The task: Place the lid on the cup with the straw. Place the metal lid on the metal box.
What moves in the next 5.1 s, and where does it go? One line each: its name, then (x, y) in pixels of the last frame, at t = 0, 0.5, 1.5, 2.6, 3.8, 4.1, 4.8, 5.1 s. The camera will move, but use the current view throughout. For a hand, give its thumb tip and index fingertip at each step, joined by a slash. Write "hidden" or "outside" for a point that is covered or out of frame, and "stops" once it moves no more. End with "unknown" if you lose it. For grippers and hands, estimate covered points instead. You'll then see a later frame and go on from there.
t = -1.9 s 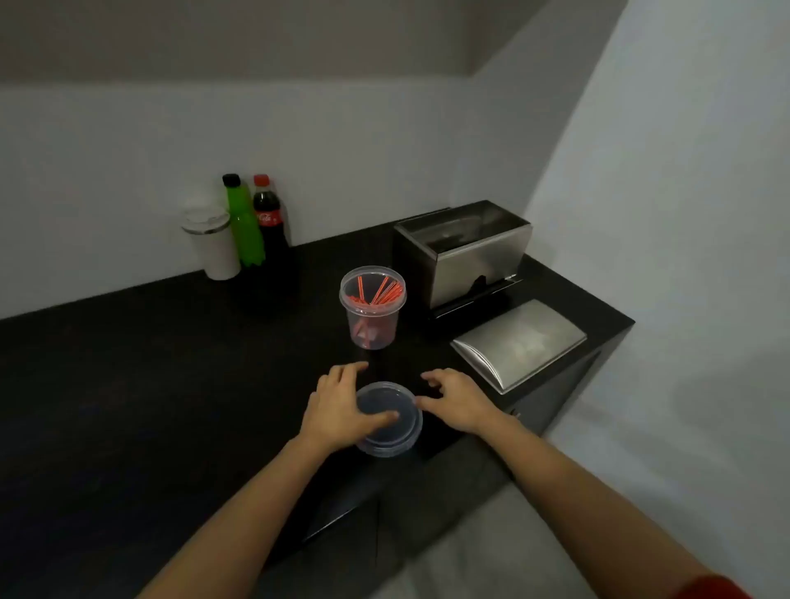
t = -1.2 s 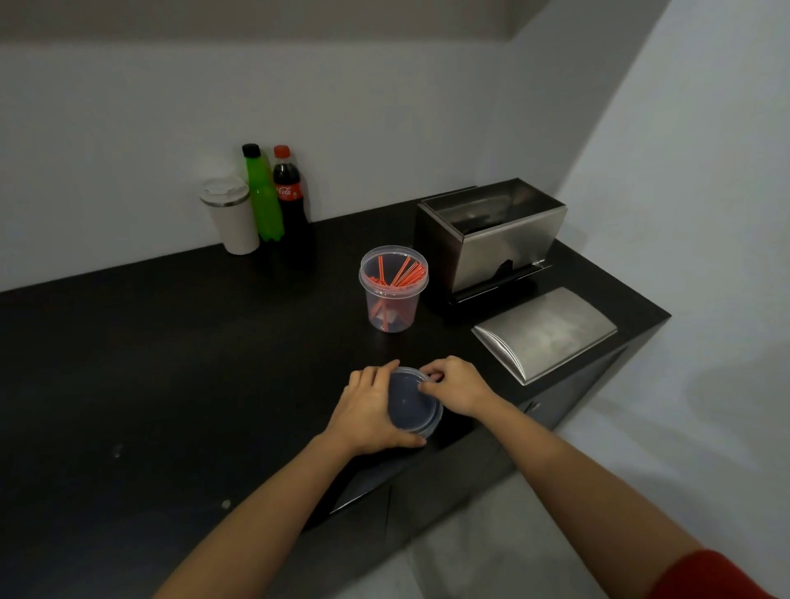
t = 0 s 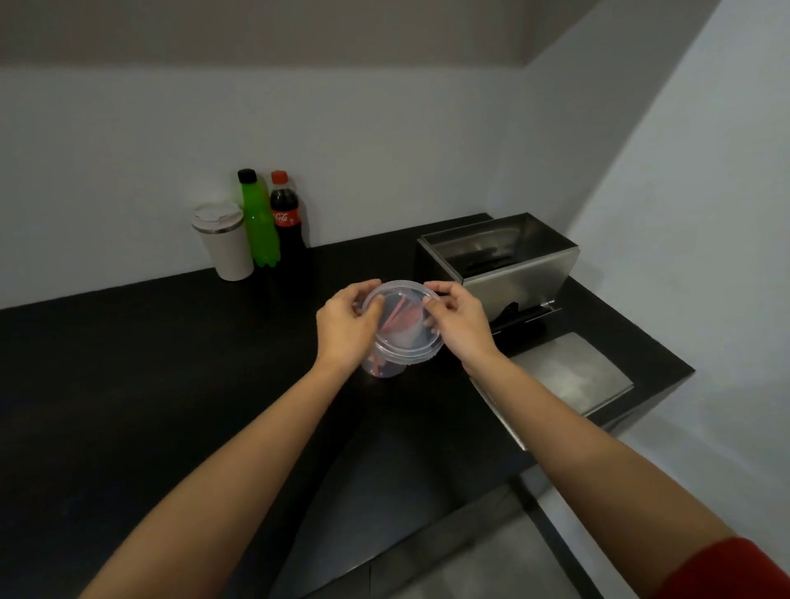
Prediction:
clear round plastic lid: (402, 320) (385, 303) (386, 310) stops
curved metal lid: (562, 385) (562, 385) (562, 385) (562, 385) (542, 389) (537, 389) stops
left hand: (379, 295)/(374, 277) (359, 279)/(350, 267) (362, 289)/(355, 278) (362, 279)/(352, 263) (533, 399)/(491, 357) (530, 404)/(488, 361) (534, 404)/(482, 362) (533, 404)/(481, 361)
right hand: (426, 295)/(425, 283) (407, 283)/(404, 268) (406, 291)/(402, 276) (402, 285)/(407, 268) (563, 363)/(567, 345) (576, 365)/(582, 345) (574, 364)/(599, 346) (577, 360)/(600, 349)

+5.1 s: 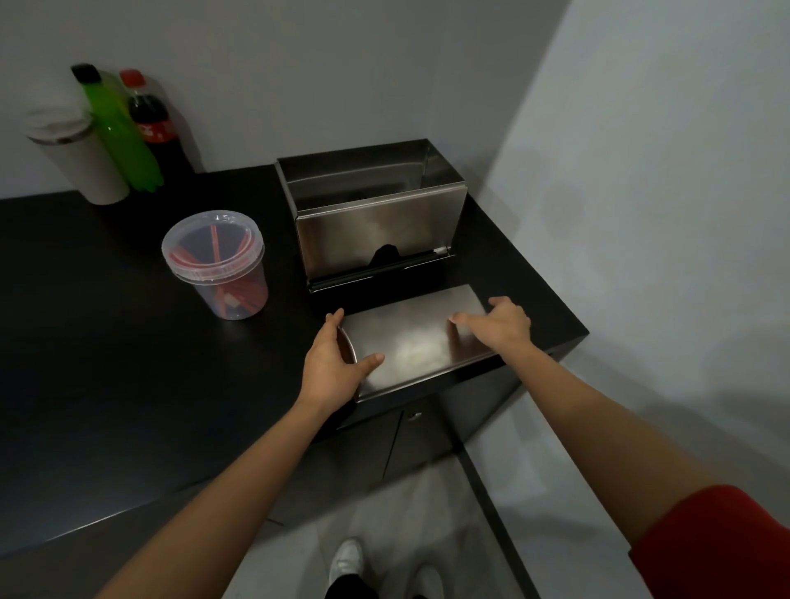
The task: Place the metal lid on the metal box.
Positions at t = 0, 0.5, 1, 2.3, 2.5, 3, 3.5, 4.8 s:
curved metal lid: (417, 338) (421, 336) (425, 340) (423, 237) (411, 195) (383, 153) (377, 165) (372, 178)
left hand: (381, 354)/(339, 306) (381, 354)/(341, 306) (379, 349)/(340, 306) (380, 266)/(294, 211) (372, 221)/(315, 170) (310, 143)/(308, 165) (315, 152)/(306, 174) (311, 168)/(300, 183)
right hand: (452, 311)/(490, 301) (473, 303)/(493, 300) (476, 308)/(478, 304) (497, 204)/(504, 201) (485, 166)/(496, 154) (447, 125)/(457, 115) (431, 140)/(439, 134) (424, 144)/(431, 136)

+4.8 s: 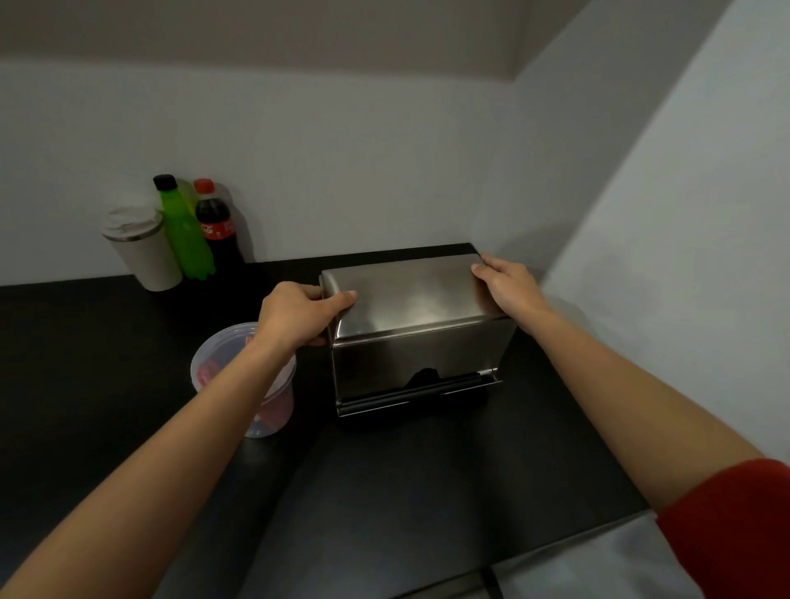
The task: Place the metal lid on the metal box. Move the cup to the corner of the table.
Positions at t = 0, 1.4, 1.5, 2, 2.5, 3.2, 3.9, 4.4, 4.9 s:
clear round plastic lid: (232, 354) (232, 354) (232, 354) (232, 354) (240, 357) (229, 326) (249, 274) (261, 250) (271, 235)
clear plastic cup with red straws: (263, 398) (263, 398) (263, 398) (263, 398) (248, 391) (240, 357) (257, 302) (268, 276) (276, 260)
left hand: (352, 290)/(339, 300) (338, 321)/(310, 284) (328, 333)/(302, 292) (248, 353)/(220, 285) (241, 417)/(212, 309) (240, 379)/(222, 312) (257, 323)/(245, 280) (267, 298)/(250, 266) (274, 283)/(262, 258)
right hand: (472, 264)/(479, 253) (411, 290)/(423, 268) (389, 301)/(402, 277) (265, 324)/(273, 298) (246, 362)/(291, 322) (213, 348)/(269, 316) (234, 314)/(273, 282) (245, 287)/(279, 264) (262, 274)/(287, 248)

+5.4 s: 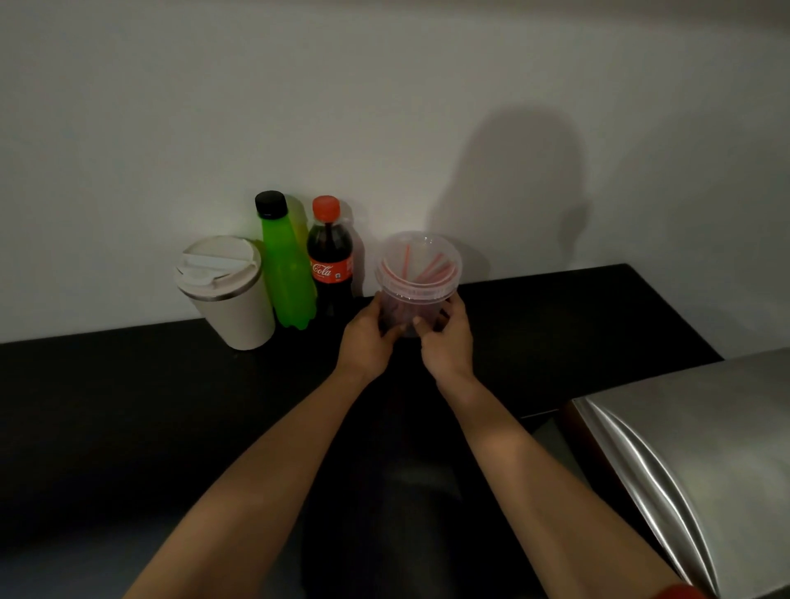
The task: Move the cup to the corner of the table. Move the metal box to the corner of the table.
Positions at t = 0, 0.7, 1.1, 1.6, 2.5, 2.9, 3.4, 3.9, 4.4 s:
curved metal lid: (716, 467) (716, 467) (716, 467) (716, 467) (716, 467) (716, 467) (716, 467) (706, 413) (693, 403)
metal dispenser box: (607, 490) (607, 490) (607, 490) (607, 490) (607, 490) (607, 490) (607, 490) (606, 435) (601, 431)
left hand: (403, 326)/(393, 299) (409, 328)/(395, 298) (413, 328)/(396, 297) (401, 352)/(374, 316) (557, 539)/(509, 432) outside/(632, 496) outside/(641, 544) outside/(601, 514) outside/(597, 495)
right hand: (416, 319)/(441, 280) (417, 321)/(443, 287) (418, 323)/(442, 290) (429, 343)/(456, 319) (613, 431)/(668, 356) outside outside (783, 576)/outside (765, 567)/outside

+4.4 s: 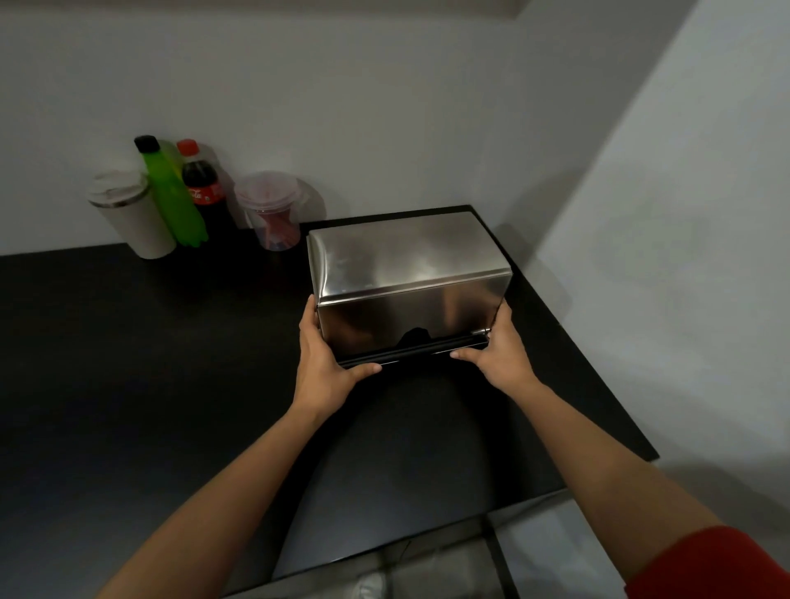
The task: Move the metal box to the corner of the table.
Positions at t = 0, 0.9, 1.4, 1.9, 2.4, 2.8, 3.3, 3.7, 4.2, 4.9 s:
curved metal lid: (409, 254) (395, 208) (388, 192) (384, 183) (380, 174) (377, 171) stops
metal dispenser box: (411, 311) (400, 267) (394, 250) (389, 241) (386, 230) (383, 225) stops
left hand: (382, 369)/(318, 294) (369, 302)/(314, 240) (364, 278)/(313, 222) (361, 266)/(313, 216) (357, 255)/(311, 209) stops
right hand: (449, 353)/(484, 292) (430, 295)/(462, 243) (422, 274)/(458, 222) (414, 261)/(457, 213) (409, 250)/(453, 204) (407, 246)/(447, 201) (407, 245)/(447, 202) (407, 245)/(437, 208) (408, 246)/(436, 213) (408, 246)/(436, 216)

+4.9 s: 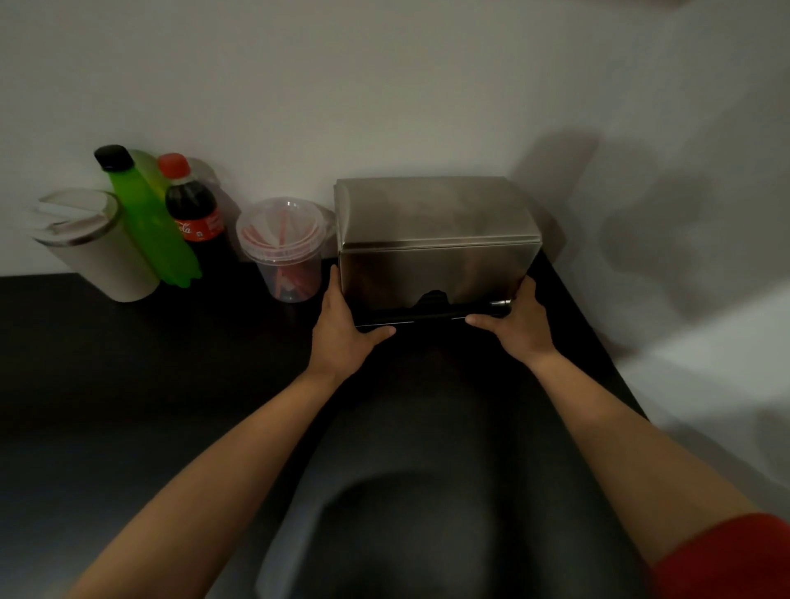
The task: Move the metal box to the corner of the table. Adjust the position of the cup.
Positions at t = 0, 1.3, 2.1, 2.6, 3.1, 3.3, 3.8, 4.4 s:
left hand: (395, 328)/(338, 263) (385, 325)/(337, 260) (379, 326)/(337, 265) (360, 330)/(327, 284) (295, 291)/(269, 268) (259, 267)/(225, 245) (255, 237)/(239, 230) (255, 238)/(243, 228)
right hand: (467, 317)/(507, 276) (463, 316)/(506, 270) (462, 320)/(506, 280) (444, 333)/(472, 292) (320, 328)/(331, 292) (283, 327)/(305, 279) (251, 282)/(282, 238) (242, 285)/(280, 236)

